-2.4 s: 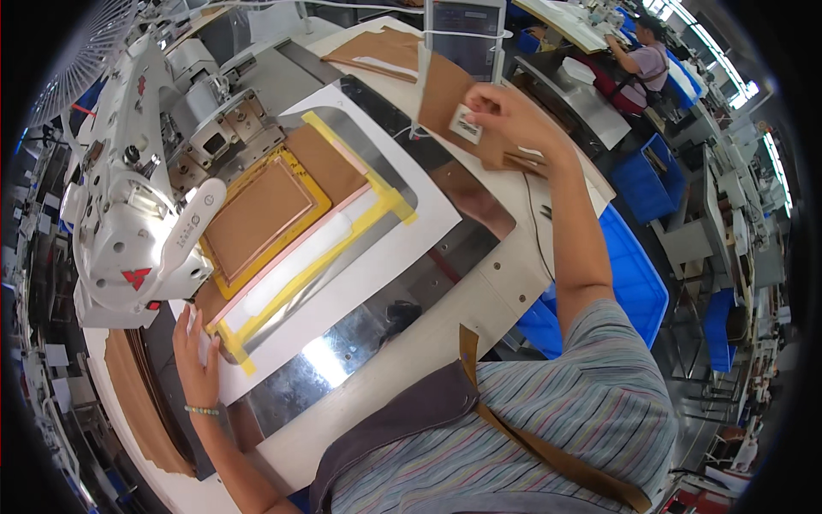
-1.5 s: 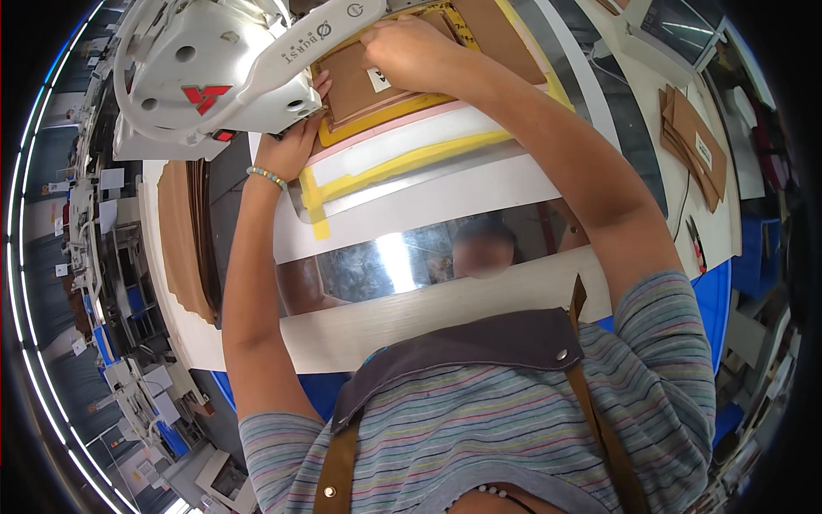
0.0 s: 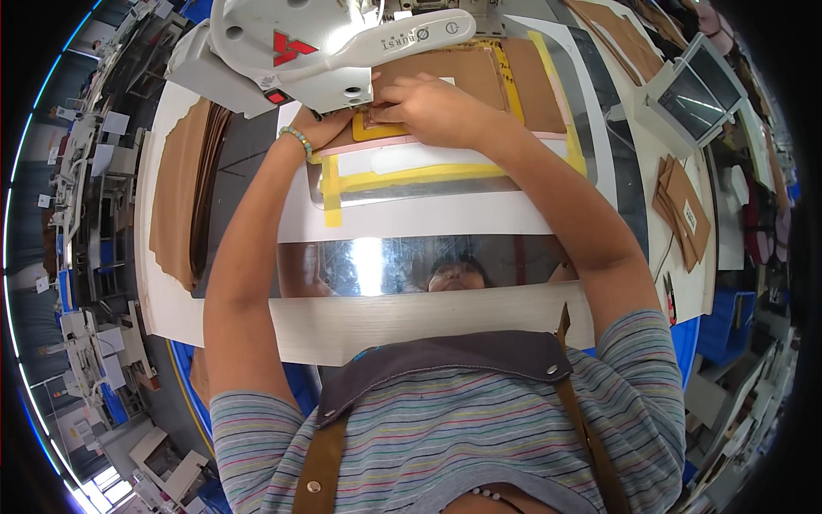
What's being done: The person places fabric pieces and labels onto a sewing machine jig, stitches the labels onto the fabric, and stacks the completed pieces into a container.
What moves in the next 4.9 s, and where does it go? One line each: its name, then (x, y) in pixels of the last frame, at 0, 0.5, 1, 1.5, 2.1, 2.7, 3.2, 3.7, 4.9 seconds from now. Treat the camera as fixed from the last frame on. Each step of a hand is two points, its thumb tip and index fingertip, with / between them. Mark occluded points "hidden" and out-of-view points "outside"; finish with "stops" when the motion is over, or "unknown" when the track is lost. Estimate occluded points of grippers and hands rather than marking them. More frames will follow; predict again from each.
brown pocket piece with white label: (439, 80) (438, 77) (440, 73) (438, 72) (435, 102) (439, 142) (440, 146) (439, 146) (405, 139)
left hand: (366, 103)/(370, 79) (353, 104)/(354, 80) (342, 97)/(345, 76) (338, 92)/(342, 73) (331, 104)/(335, 88) (314, 147)/(325, 131) (382, 166)/(402, 143) (386, 165)/(402, 136) (409, 169)/(421, 138)
right hand: (400, 125)/(373, 122) (403, 113)/(375, 118) (404, 116)/(374, 114) (404, 113)/(378, 112) (402, 99)/(380, 98) (403, 128)/(382, 129) (526, 120)/(510, 109) (512, 143)/(486, 117) (477, 145)/(449, 119)

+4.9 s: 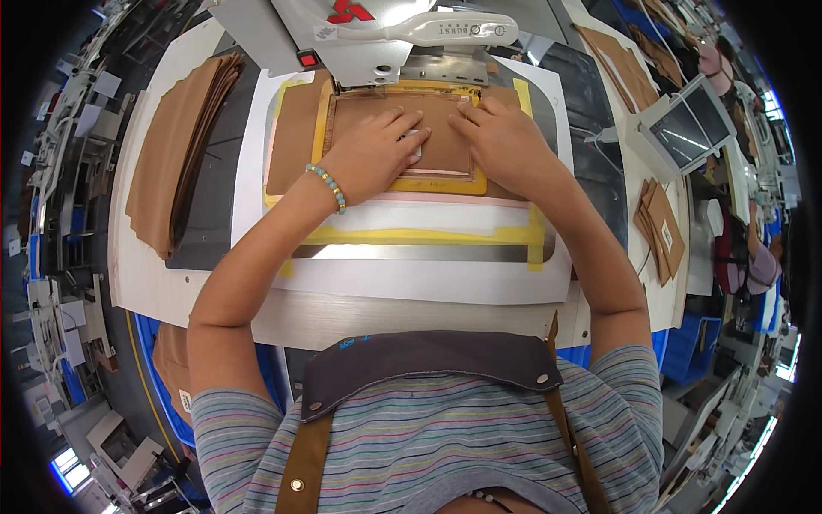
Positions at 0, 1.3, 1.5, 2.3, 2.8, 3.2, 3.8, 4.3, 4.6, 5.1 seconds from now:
brown pocket piece with white label: (408, 130) (329, 143) (329, 138) (270, 139) (297, 115) (315, 97) (331, 85) stops
large brown fabric panel: (401, 132) (401, 132) (401, 132) (401, 132) (401, 132) (401, 132) (401, 132) (401, 132) (401, 132) (430, 89)
left hand: (410, 158)/(426, 131) (347, 147)/(363, 122) (336, 178)/(355, 154) (359, 190)/(376, 160) (355, 166)/(371, 136) (367, 141)/(380, 113) (278, 95)/(282, 83) (239, 108)/(234, 91) (269, 111)/(263, 112) (331, 89)/(325, 84)
right hand: (478, 145)/(455, 117) (465, 158)/(452, 138) (441, 151)/(423, 132) (406, 179)/(379, 162) (400, 162)/(377, 144) (413, 151)/(393, 135) (450, 125)/(439, 110) (446, 117)/(437, 106) (410, 176)/(397, 159) (431, 160)/(417, 143)

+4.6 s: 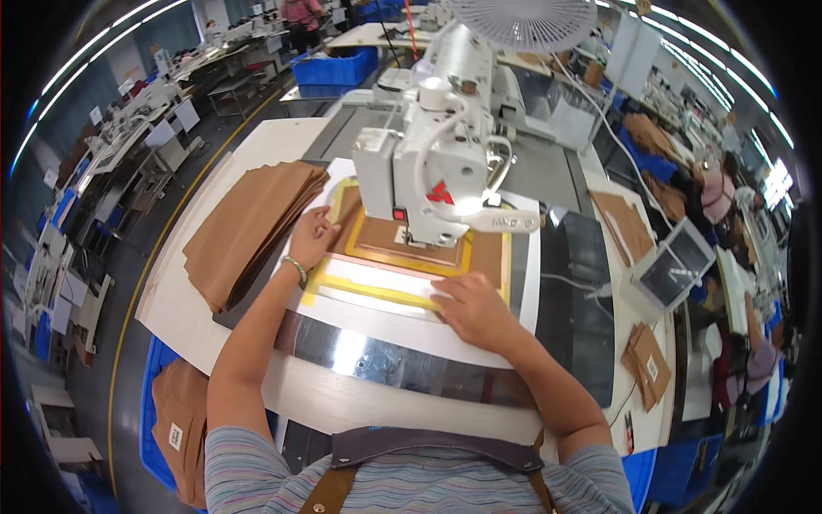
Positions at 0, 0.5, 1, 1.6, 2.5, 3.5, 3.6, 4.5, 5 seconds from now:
brown pocket piece with white label: (407, 236) (407, 236) (473, 241) (208, 277) (181, 427) (176, 420) stops
large brown fabric panel: (411, 239) (466, 249) (464, 241) (204, 265) (183, 429) (184, 413) stops
thin white backing sheet: (383, 279) (383, 279) (383, 279) (383, 279) (383, 279) (383, 279) (383, 279) (458, 299) (468, 302)
left hand: (336, 228)/(330, 227) (391, 227)/(387, 221) (405, 205)/(403, 197) (117, 263)/(134, 266) (187, 394)/(168, 384) (345, 315)/(351, 304) (379, 315)/(384, 297) (425, 289)/(423, 283) (425, 287)/(423, 285)
right hand: (443, 313)/(435, 298) (460, 304)/(452, 289) (466, 303)/(462, 294) (469, 291)/(468, 286) (468, 290)/(465, 283) (464, 300)/(456, 289) (464, 299)/(457, 288) (461, 293)/(464, 290) (445, 291)/(451, 284)

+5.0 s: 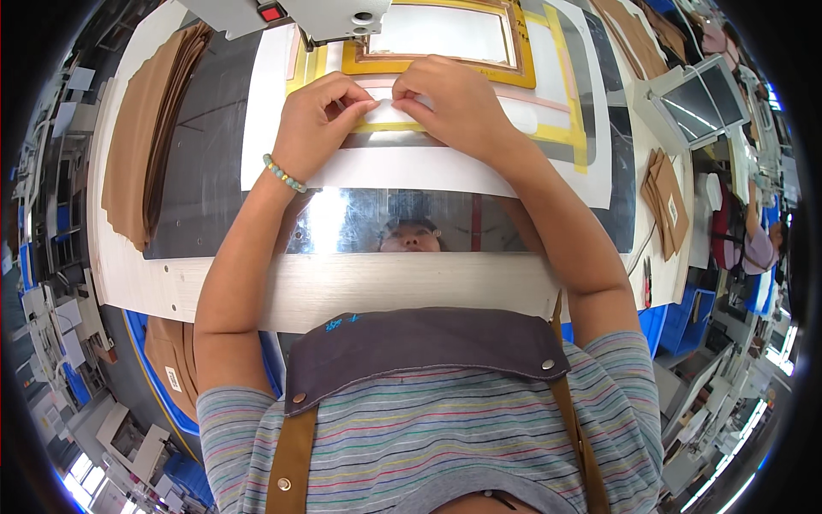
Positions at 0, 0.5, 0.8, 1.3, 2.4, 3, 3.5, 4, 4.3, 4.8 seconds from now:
thin white backing sheet: (437, 116) (430, 103) (494, 9) (444, 37) (434, 36) (440, 26) (444, 36) stops
large brown fabric panel: (141, 132) (141, 132) (141, 132) (141, 132) (141, 132) (141, 132) (141, 132) (132, 148) (134, 144) (129, 163)
left hand: (369, 105)/(366, 103) (372, 112)/(372, 96) (340, 100)/(338, 81) (356, 114)/(346, 69) (354, 103)/(345, 67) (357, 102)/(346, 66) (257, 53)/(243, 43) (169, 97)/(169, 94) (164, 99)/(167, 96) (162, 98)/(161, 97)
right hand: (399, 105)/(405, 94) (411, 87)/(409, 80) (491, 6)/(476, 11) (400, 56)/(388, 48) (514, 62)/(511, 68) (432, 55)/(391, 52) (502, 52)/(471, 42) (520, 53)/(496, 43) stops

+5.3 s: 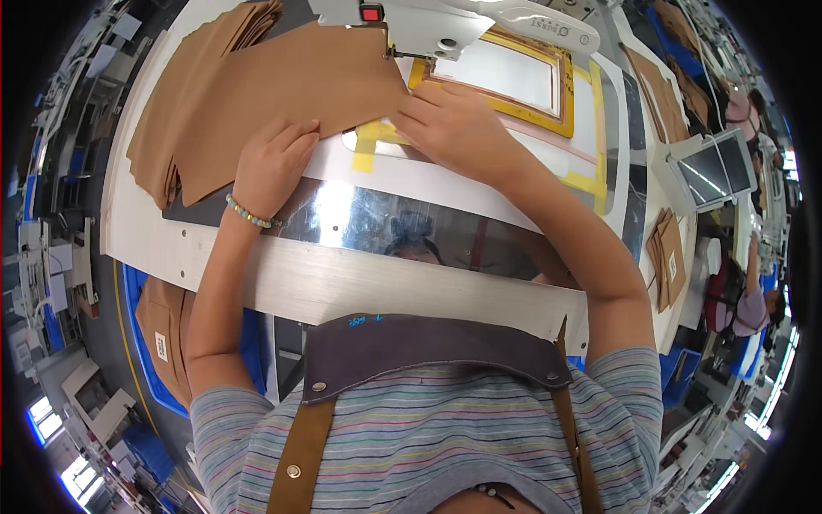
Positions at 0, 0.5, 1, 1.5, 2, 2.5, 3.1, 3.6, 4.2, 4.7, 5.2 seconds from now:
large brown fabric panel: (285, 103) (318, 86) (495, 73) (510, 75) (509, 74) (498, 74) (504, 74) (505, 76) (498, 75) (503, 78) (505, 79)
left hand: (306, 143)/(312, 136) (217, 168)/(219, 155) (353, 90)/(367, 78) (355, 117)/(373, 85) (357, 116)/(377, 86) (366, 118)/(379, 87) (354, 114)/(374, 83) (351, 114)/(371, 81) (361, 115)/(371, 86) stops
right hand: (412, 131)/(408, 123) (435, 126)/(427, 118) (585, 158)/(583, 155) (571, 177)/(584, 150) (572, 178)/(588, 150) (583, 176)/(593, 146) (583, 90)/(594, 78) (583, 182)/(585, 152) stops

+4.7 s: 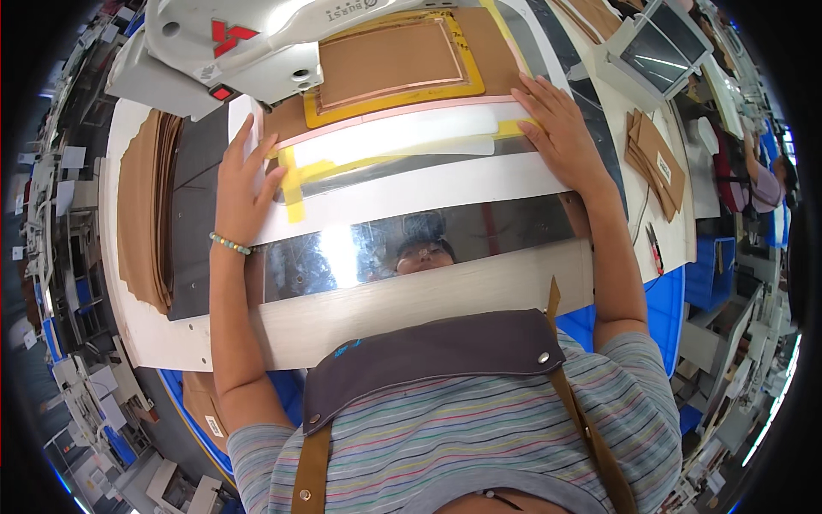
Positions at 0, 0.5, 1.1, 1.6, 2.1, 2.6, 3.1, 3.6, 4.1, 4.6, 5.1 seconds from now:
brown pocket piece with white label: (660, 163) (660, 163) (659, 158) (622, 80) (378, 56) (370, 68) (372, 68) (390, 60) (383, 59) (385, 57) (392, 55)
left hand: (281, 167)/(279, 135) (282, 170)/(283, 132) (271, 165)/(276, 129) (269, 170)/(265, 125) (286, 139)/(291, 102) (308, 100)/(324, 73) (318, 85)/(320, 62) (321, 82)/(323, 56) (295, 83)/(296, 68) (297, 78)/(319, 54) (301, 62)/(304, 30)
right hand: (521, 123)/(516, 91) (523, 126)/(519, 93) (670, 154)/(671, 149) (638, 96)/(637, 93) (397, 48)/(372, 52) (383, 61)/(366, 61) (378, 59)/(365, 61) (354, 100)/(328, 105) (352, 101)/(326, 106) (361, 97)/(335, 102) (358, 98)/(333, 104)

